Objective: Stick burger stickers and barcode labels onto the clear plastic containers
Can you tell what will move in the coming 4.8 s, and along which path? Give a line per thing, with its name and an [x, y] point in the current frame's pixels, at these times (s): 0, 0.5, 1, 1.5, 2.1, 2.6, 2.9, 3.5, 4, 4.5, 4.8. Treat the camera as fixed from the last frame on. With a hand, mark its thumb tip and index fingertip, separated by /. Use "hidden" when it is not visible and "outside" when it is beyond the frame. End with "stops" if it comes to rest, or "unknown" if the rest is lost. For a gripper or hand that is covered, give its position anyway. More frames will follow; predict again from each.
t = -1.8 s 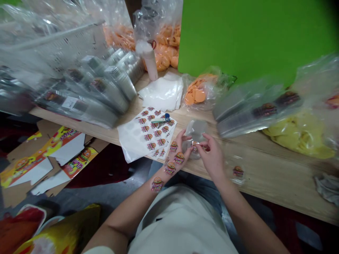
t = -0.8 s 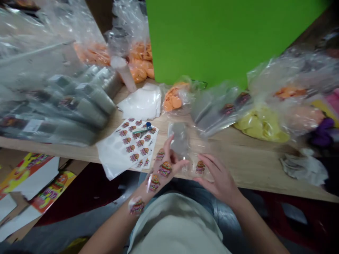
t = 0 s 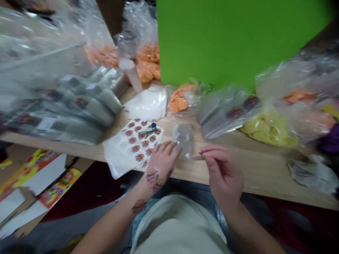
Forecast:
clear plastic container: [183, 140] [184, 147] [183, 147] [182, 146] [185, 151] [227, 165] [219, 155] stops
burger sticker: [199, 158] [187, 153] [182, 154] [182, 154] [187, 160] [228, 171] stops
burger sticker: [169, 169] [167, 169] [162, 166] [169, 164] [155, 160] [182, 171] [179, 171] [183, 150] [182, 149] [181, 148] [184, 152]
burger sticker: [158, 186] [156, 174] [152, 175] [159, 174] [144, 173] [168, 179] [170, 179] [156, 171] [154, 169] [159, 168] [162, 168]
burger sticker: [153, 176] hidden hidden hidden hidden [163, 168] [164, 169] hidden hidden hidden hidden
burger sticker: [139, 207] [143, 192] [141, 192] [146, 193] [128, 196] [149, 197] [153, 202] [144, 189] [144, 187] [148, 186] [128, 188]
left hand: [177, 157]/[184, 150] [183, 168]/[182, 140] [177, 161]/[178, 141] [183, 155]/[178, 138] [183, 158]/[184, 151] [195, 160]/[197, 149] [183, 150]/[189, 141] [183, 162]/[179, 139] [180, 153]/[178, 138] [179, 149]/[175, 135] [176, 151]/[178, 143]
right hand: [208, 157]/[203, 156] [190, 150]/[191, 137] [186, 152]/[180, 137] [189, 152]/[190, 133] [188, 171]/[186, 153] [229, 178]/[225, 164] [188, 167]/[186, 167] [185, 148]/[182, 132] [186, 146]/[183, 132] [184, 157]/[187, 136] [186, 162]/[183, 144]

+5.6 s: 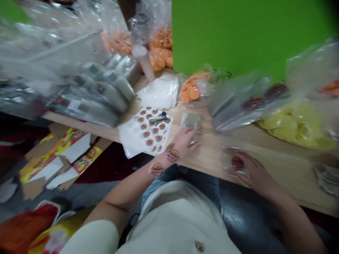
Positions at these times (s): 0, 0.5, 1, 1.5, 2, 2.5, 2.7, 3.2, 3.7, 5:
clear plastic container: [235, 158] [220, 151] [220, 151] [220, 151] [220, 151] [220, 151] [220, 151] hidden hidden hidden
clear plastic container: [191, 126] [191, 126] [191, 126] [187, 131] [188, 131] [188, 130] [187, 129] [218, 152] hidden [230, 155]
clear plastic container: hidden hidden hidden hidden hidden hidden hidden [187, 126] [187, 126] [185, 134]
burger sticker: [173, 155] [177, 159] [191, 133] [192, 139] [186, 136] [186, 134] [185, 134] [218, 156] hidden [232, 162]
burger sticker: [170, 147] [172, 150] [158, 165] [155, 165] [161, 153] [165, 152] [161, 150] [170, 160] [177, 157] [183, 141]
burger sticker: [156, 169] [161, 173] [142, 181] [139, 183] [150, 165] [154, 165] [152, 164] [154, 175] [161, 171] [149, 168]
left hand: [200, 144]/[201, 135] [190, 139]/[192, 137] [188, 144]/[191, 142] [182, 145]/[179, 130] [185, 146]/[183, 124] [188, 138]/[184, 123] [183, 135]/[179, 122] [202, 150]/[195, 128] [195, 143]/[200, 137] [184, 152]/[182, 127]
right hand: [235, 173]/[235, 157] [182, 156]/[181, 143] [200, 144]/[196, 138] [196, 135]/[198, 127] [189, 132]/[188, 122] [192, 132]/[193, 119] [188, 142]/[190, 121] [220, 167]/[217, 149] [206, 160]/[203, 145] [185, 137]/[189, 127]

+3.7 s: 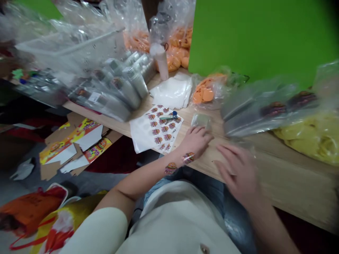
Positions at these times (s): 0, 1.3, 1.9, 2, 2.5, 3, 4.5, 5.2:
clear plastic container: [201, 127] [198, 135] [198, 135] [197, 136] [198, 134] [208, 146] [246, 160] [246, 160]
burger sticker: [189, 157] [195, 142] [197, 140] [196, 141] [196, 140] [210, 151] [249, 169] [249, 169]
burger sticker: [171, 169] [159, 165] [158, 165] [159, 165] [162, 166] [153, 168] [201, 139] [196, 139]
left hand: [208, 145]/[214, 140] [194, 153]/[196, 128] [193, 143]/[190, 125] [192, 141]/[190, 125] [196, 143]/[191, 124] [206, 148]/[202, 134] [196, 150]/[195, 127] [192, 147]/[192, 125]
right hand: [221, 164]/[219, 148] [198, 139]/[202, 128] [199, 139]/[205, 129] [199, 139]/[205, 129] [199, 145]/[209, 126] [209, 163]/[210, 145] [203, 136]/[204, 126] [196, 136]/[197, 123]

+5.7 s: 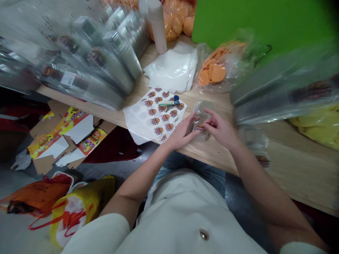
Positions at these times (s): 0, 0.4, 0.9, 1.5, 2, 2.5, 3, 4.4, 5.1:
clear plastic container: [202, 121] [203, 121] [208, 120] [270, 158] [255, 156] stops
burger sticker sheet: [154, 116] [154, 116] [154, 116] [154, 116] [153, 120] [149, 123] [150, 122] [150, 126] [146, 125]
burger sticker: [201, 128] [201, 129] [203, 134] [270, 166] [261, 165] [261, 165] [261, 165] [261, 165] hidden
burger sticker: hidden hidden hidden hidden [156, 133] [147, 141] [155, 138] [127, 165] [119, 164]
burger sticker: hidden hidden hidden hidden hidden [133, 130] [133, 130] [158, 129] [131, 152]
left hand: [199, 132]/[198, 112] [201, 130]/[199, 112] [198, 126]/[200, 121] [213, 139]/[213, 129] [140, 146]/[133, 144] [147, 147]/[147, 147] [149, 141]/[153, 142] [146, 135]/[149, 134] [141, 133]/[147, 129]
right hand: [203, 125]/[204, 109] [205, 131]/[218, 110] [210, 151]/[206, 141] [267, 175]/[266, 158] [171, 148]/[164, 139] [154, 145]/[151, 138] [157, 134]/[159, 137] [159, 123]/[159, 127] [167, 137]/[170, 124]

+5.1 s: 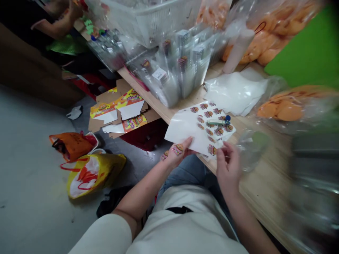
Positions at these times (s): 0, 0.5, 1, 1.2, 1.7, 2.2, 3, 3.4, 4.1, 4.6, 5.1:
burger sticker sheet: [193, 131] [202, 150] [189, 154] [192, 148] [197, 153] [195, 154] [202, 143] [198, 167] [197, 164] [196, 160] [200, 146]
burger sticker: [165, 155] [144, 139] [149, 143] [148, 143] [154, 148] [160, 146] [162, 133] [162, 141] [155, 134] [149, 128] [158, 138]
burger sticker: [179, 150] [175, 148] [171, 145] [173, 148] [178, 151] [179, 150] [184, 137] [187, 147] [177, 141] [169, 136] [179, 147]
burger sticker: hidden hidden [196, 132] [199, 133] [208, 136] [182, 128] [182, 115] [187, 123] [180, 120] [175, 117] [182, 124]
burger sticker: hidden hidden hidden hidden hidden hidden hidden hidden hidden [219, 149] [213, 145]
left hand: [193, 137]/[196, 136] [166, 130]/[178, 127] [195, 143]/[195, 143] [197, 146]/[191, 149] [200, 144]/[187, 146] [200, 147]/[210, 131] [210, 137]/[204, 137] [211, 140]/[201, 143] unknown
right hand: [218, 152]/[223, 142] [227, 145]/[221, 136] [199, 146]/[197, 135] [200, 147]/[200, 136] [214, 134]/[207, 136] [205, 142]/[204, 121] [219, 135]/[234, 114] [218, 141]/[213, 135] [204, 138]/[191, 129] [227, 141]/[221, 119] [215, 150]/[214, 140]

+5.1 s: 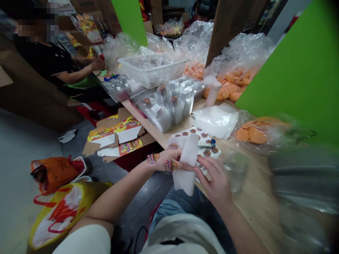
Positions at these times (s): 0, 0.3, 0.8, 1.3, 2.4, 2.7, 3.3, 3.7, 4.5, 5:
burger sticker sheet: [186, 164] [189, 166] [193, 164] [195, 164] [202, 145] [190, 159] [182, 167] [187, 171] [183, 174] [194, 184]
burger sticker: [153, 159] [155, 166] [157, 161] [158, 162] [172, 141] [152, 141] [148, 142] [150, 150] [165, 149] [166, 147]
burger sticker: [171, 166] [176, 171] [177, 165] [178, 168] [189, 143] [169, 146] [165, 148] [170, 156] [181, 158] [181, 162]
burger sticker: [173, 147] [176, 149] [175, 145] [178, 145] hidden hidden hidden [172, 137] hidden hidden
burger sticker: [198, 164] [200, 162] [203, 159] [204, 158] [165, 155] [143, 157] [138, 160] [139, 168] [151, 167] [150, 162]
left hand: [192, 170]/[195, 165] [199, 175]/[196, 167] [200, 169]/[198, 160] [199, 169]/[196, 162] [206, 146]/[206, 142] [191, 157]/[196, 151] [187, 152]/[192, 146] [191, 156]/[194, 155] [199, 162]/[195, 162] [198, 168]/[198, 166]
right hand: [200, 168]/[198, 160] [199, 170]/[195, 164] [204, 165]/[203, 157] [204, 161]/[200, 159] [170, 172]/[164, 165] [218, 147]/[226, 130] [198, 150]/[201, 139] [199, 155]/[195, 151] [223, 145]/[227, 130] [210, 149]/[211, 127]

